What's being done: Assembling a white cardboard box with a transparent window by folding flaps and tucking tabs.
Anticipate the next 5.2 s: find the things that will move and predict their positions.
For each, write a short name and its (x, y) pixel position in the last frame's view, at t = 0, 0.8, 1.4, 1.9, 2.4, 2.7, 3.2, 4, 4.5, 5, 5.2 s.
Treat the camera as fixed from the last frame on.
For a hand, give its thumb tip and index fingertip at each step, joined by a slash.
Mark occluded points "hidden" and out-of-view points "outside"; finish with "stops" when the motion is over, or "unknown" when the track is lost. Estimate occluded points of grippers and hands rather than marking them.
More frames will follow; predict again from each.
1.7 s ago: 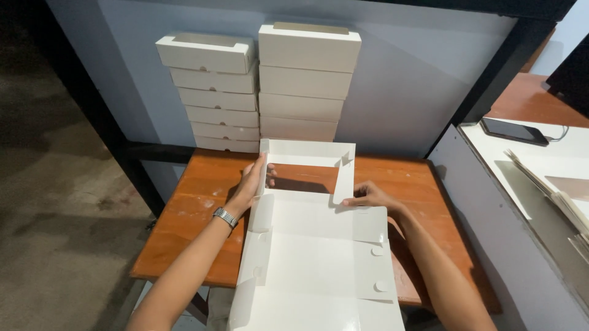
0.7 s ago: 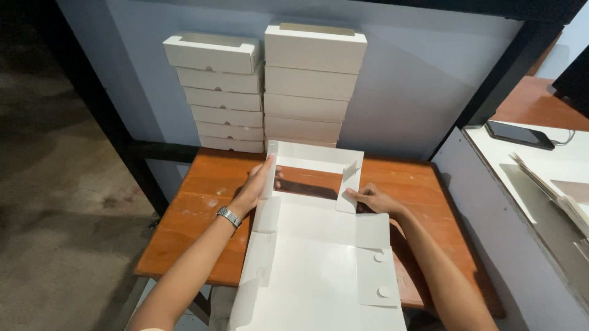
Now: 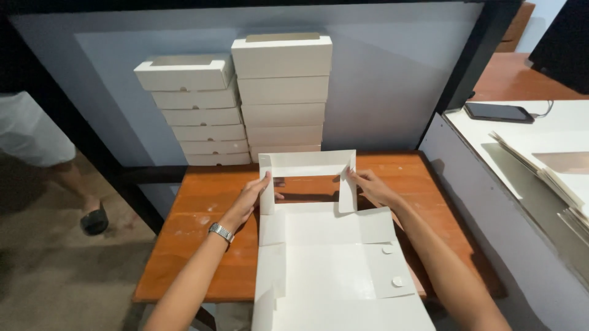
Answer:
white cardboard box with transparent window: (322, 244) (323, 243) (307, 245) (304, 243) (303, 240) (299, 236) (295, 252) (310, 243) (304, 241) stops
left hand: (269, 172)/(277, 184) (266, 171)/(272, 176) (248, 164)/(256, 173) (244, 162)/(252, 176) (246, 160)/(253, 174) (228, 159)/(237, 173) (241, 166)/(251, 179) (243, 166)/(254, 185) (240, 165)/(254, 183) (243, 158)/(254, 180) (247, 159)/(254, 184)
right hand: (339, 168)/(336, 179) (346, 168)/(344, 177) (335, 191)/(337, 196) (329, 206)/(338, 210) (336, 193)/(338, 202) (348, 188)/(337, 190) (331, 229)/(337, 232) (339, 194)/(353, 215) (335, 199)/(352, 219) (333, 201)/(348, 217) (336, 205)/(349, 220)

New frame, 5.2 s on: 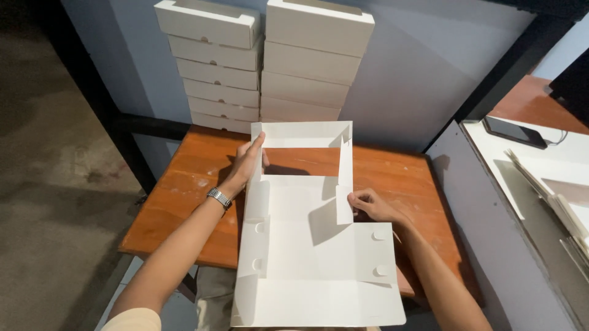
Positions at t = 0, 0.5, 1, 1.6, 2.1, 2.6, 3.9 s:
left hand: (263, 133)/(265, 159) (263, 134)/(262, 153) (263, 133)/(261, 153) (260, 131)/(259, 151) (261, 131)/(260, 151) (264, 133)/(262, 152) (260, 128)/(268, 144)
right hand: (344, 196)/(353, 214) (338, 199)/(348, 215) (338, 203)/(347, 216) (336, 206)/(344, 216) (335, 223)/(339, 223) (339, 234)/(342, 229) (343, 198)/(355, 216)

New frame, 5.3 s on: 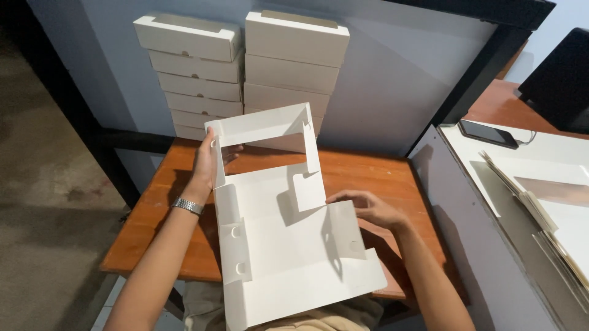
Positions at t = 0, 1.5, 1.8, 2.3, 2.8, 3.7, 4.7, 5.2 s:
white cardboard box with transparent window: (283, 215) (281, 215) (279, 214) (275, 210) (278, 209) (282, 212) (278, 205) (279, 201)
left hand: (211, 124)/(225, 136) (217, 135)/(224, 146) (216, 132)/(225, 142) (212, 131)/(223, 139) (214, 135)/(224, 143) (215, 133)/(227, 144) stops
right hand: (343, 209)/(327, 198) (323, 204)/(345, 228) (325, 209)/(344, 230) (324, 212)/(342, 229) (326, 223)/(341, 233) (335, 245)/(349, 244) (330, 243)/(350, 245) (330, 215)/(351, 230)

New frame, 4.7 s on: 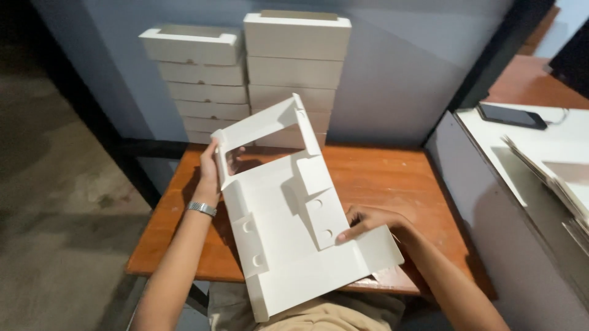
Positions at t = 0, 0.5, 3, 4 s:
left hand: (217, 137)/(229, 143) (217, 135)/(229, 141) (213, 139)/(213, 140) (223, 130)/(226, 137)
right hand: (333, 242)/(354, 242) (335, 212)/(357, 226) outside/(588, 30) (509, 120)/(529, 111)

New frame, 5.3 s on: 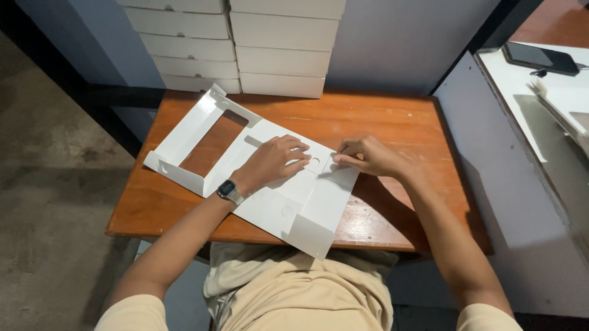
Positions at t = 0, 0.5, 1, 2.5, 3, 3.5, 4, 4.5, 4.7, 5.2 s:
white cardboard box with transparent window: (250, 170) (252, 169) (261, 180) (256, 179) (272, 185) (276, 195) (304, 219) stops
left hand: (309, 162)/(307, 160) (307, 168)/(317, 153) (316, 173)/(326, 153) (324, 189)/(322, 154) (303, 151)/(303, 138) (273, 136)/(252, 125) (289, 169)/(273, 165) (300, 175)/(300, 155) (294, 164)/(291, 153) (308, 166)/(300, 123)
right hand: (333, 160)/(337, 166) (333, 161)/(343, 166) (332, 163)/(349, 178) (350, 177)/(363, 189) (366, 126)/(369, 140) (389, 110)/(387, 132) (354, 151)/(351, 140) (372, 163)/(373, 163) (380, 161)/(383, 167) (385, 156)/(371, 135)

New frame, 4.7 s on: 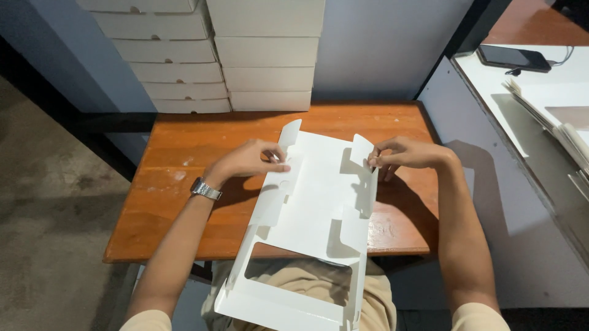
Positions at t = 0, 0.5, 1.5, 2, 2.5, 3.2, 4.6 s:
white cardboard box with transparent window: (304, 228) (302, 225) (311, 222) (311, 225) (314, 226) (306, 190) (286, 159)
left hand: (287, 172)/(284, 163) (301, 174)/(290, 133) (255, 156)/(272, 122) (277, 131)/(278, 126) (269, 146)/(253, 160) (266, 150)/(252, 123) (241, 134)/(235, 94)
right hand: (371, 164)/(374, 169) (376, 158)/(361, 139) (361, 142)/(358, 130) (361, 140)/(366, 158) (358, 167)/(362, 164) (367, 128)/(365, 128) (343, 144)/(341, 111)

